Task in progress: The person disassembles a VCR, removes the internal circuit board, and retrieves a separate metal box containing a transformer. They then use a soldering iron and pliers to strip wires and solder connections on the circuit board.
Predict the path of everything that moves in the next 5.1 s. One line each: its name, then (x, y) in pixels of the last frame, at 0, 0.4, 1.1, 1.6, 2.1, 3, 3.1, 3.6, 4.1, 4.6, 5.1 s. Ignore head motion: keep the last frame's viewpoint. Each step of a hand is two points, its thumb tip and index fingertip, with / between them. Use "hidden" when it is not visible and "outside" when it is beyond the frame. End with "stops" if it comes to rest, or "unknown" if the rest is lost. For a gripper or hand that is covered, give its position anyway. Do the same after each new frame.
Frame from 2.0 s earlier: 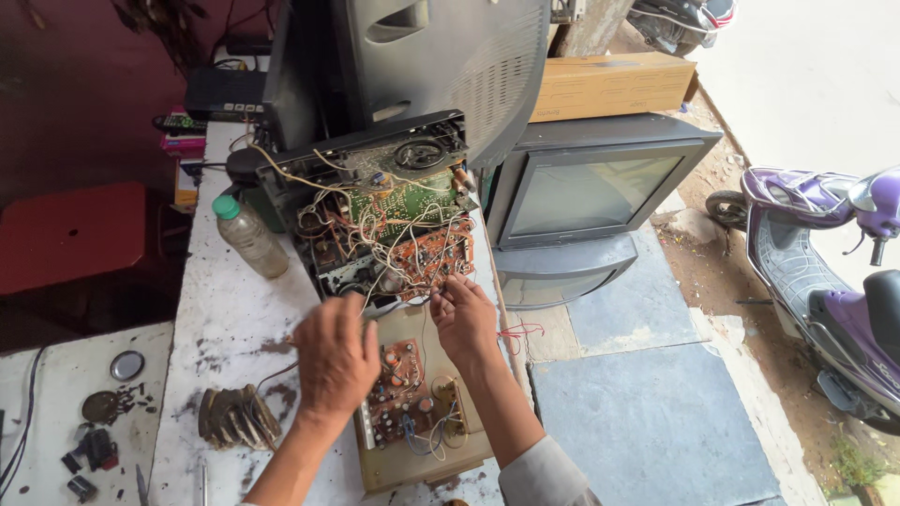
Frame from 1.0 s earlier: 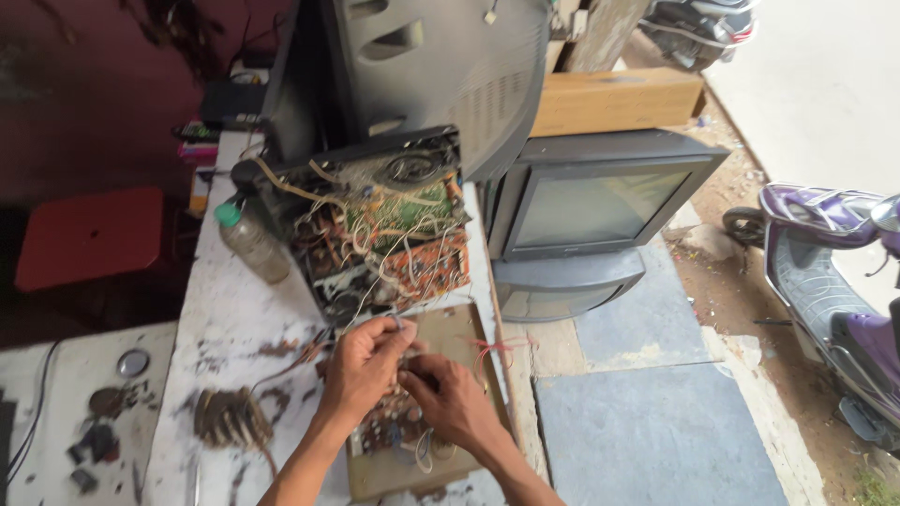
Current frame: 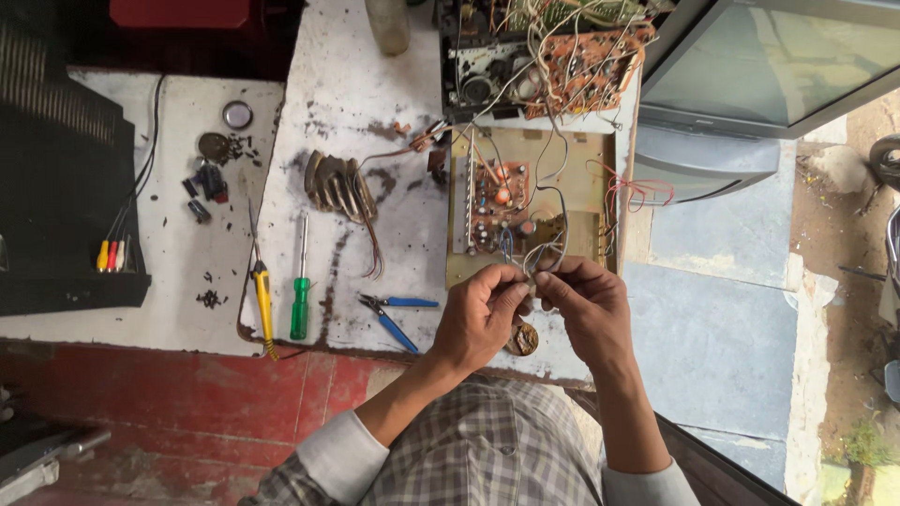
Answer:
thin grey cable: (561, 225) (538, 224) (486, 149) (486, 145) (493, 145) (494, 148) (495, 153) (487, 155) (488, 158) (492, 154) (483, 158)
left hand: (525, 289)/(528, 287) (508, 291)/(510, 282) (463, 292)/(462, 283) (458, 289)/(458, 282) (456, 288)/(456, 281) (456, 285)/(456, 280) (457, 287)/(456, 283) (444, 285)/(442, 279) (438, 288)/(438, 282) (451, 291)/(444, 273) (453, 292)/(451, 288)
right hand: (546, 277)/(544, 270) (529, 287)/(525, 287) (496, 209)/(500, 214) (500, 206)/(501, 209) (504, 210)/(503, 209) (506, 216)/(506, 215) (499, 221)/(499, 213) (488, 219)/(500, 217) (488, 219)/(502, 220) (496, 217)/(506, 214) (482, 222)/(500, 220)

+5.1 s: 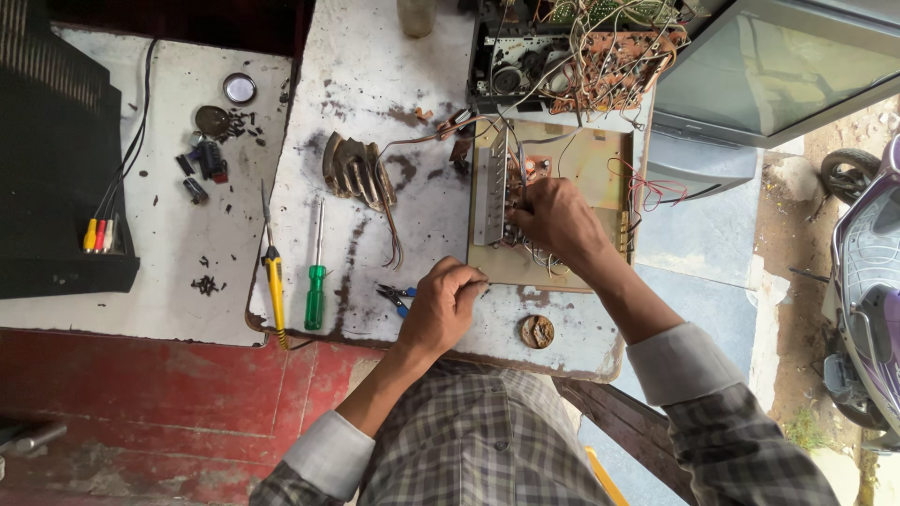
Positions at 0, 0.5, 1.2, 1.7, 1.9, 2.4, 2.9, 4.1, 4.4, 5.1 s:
small round flux tin: (536, 332) (536, 332) (536, 332) (536, 332) (536, 332) (530, 337) (527, 334) hidden hidden (424, 219)
small potentiometer circuit board: (460, 156) (460, 156) (458, 170) (451, 182) (458, 193) (491, 212) (481, 209) (497, 201) (452, 195) hidden
thin brown ribbon wire: (392, 143) (392, 143) (392, 143) (392, 143) (392, 143) (392, 143) (392, 143) (392, 143) (392, 143) (458, 113)
thin grey cable: (519, 149) (543, 153) stops
left hand: (482, 285)/(480, 280) (462, 281)/(463, 266) (461, 165)/(453, 156) (443, 158)/(439, 159) (450, 172)/(457, 169) (481, 195)/(491, 194) (466, 196)/(483, 192) (481, 194)/(496, 188) (447, 186)/(454, 177) (452, 118)/(453, 111)
right hand: (511, 214)/(527, 213) (545, 206)/(548, 201) (682, 328)/(682, 326) (527, 365)/(569, 320) (522, 356)/(566, 312) (515, 352)/(547, 315) (507, 349)/(540, 309) (429, 303)/(426, 294) (499, 313)/(498, 300) (559, 276)/(558, 265)

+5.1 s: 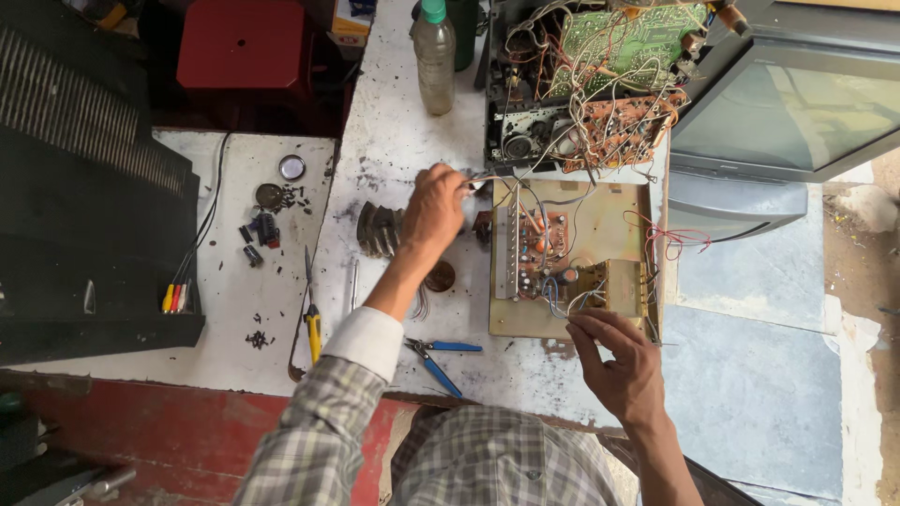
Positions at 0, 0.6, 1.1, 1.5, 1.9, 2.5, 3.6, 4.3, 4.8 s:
blue-handled wire cutters: (437, 357) (437, 357) (437, 357) (437, 357) (437, 357) (437, 357) (473, 408) (593, 422) (603, 391)
thin brown ribbon wire: (468, 184) (479, 243) (465, 220) (452, 288) (449, 338) (493, 357) (450, 364) (485, 359) (479, 343)
left hand: (465, 188)/(466, 182) (474, 272)/(478, 260) (468, 224)/(471, 210) (479, 230)/(475, 219) (457, 243)/(464, 223) (484, 328)/(501, 320) (524, 349)/(532, 343) (562, 353)/(562, 351) (562, 356)/(561, 355)
right hand: (576, 329)/(574, 317) (539, 368)/(540, 351) (482, 404)/(489, 375) (439, 338)/(437, 320) (491, 376)/(490, 361) (533, 370)/(520, 362) (477, 420)/(480, 382) (567, 394)/(578, 387) (569, 370)/(575, 357)

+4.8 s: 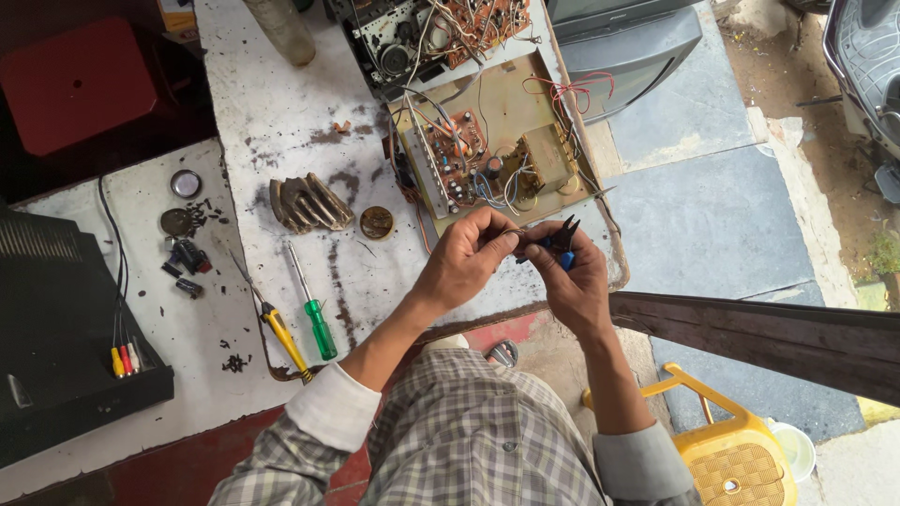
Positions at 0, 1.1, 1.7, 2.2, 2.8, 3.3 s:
blue-handled wire cutters: (560, 247) (562, 241) (578, 252) (549, 272) stops
thin brown ribbon wire: (425, 239) (425, 243) (425, 238) (428, 251) (427, 239) (434, 257)
left hand: (517, 237)/(517, 237) (516, 242)/(512, 240) (496, 233)/(501, 234) (509, 246)/(518, 249) stops
right hand: (528, 248)/(531, 235) (529, 246)/(529, 247) (534, 250)/(532, 255) (509, 267)/(512, 273) (511, 263)/(519, 280) (511, 258)/(504, 266)

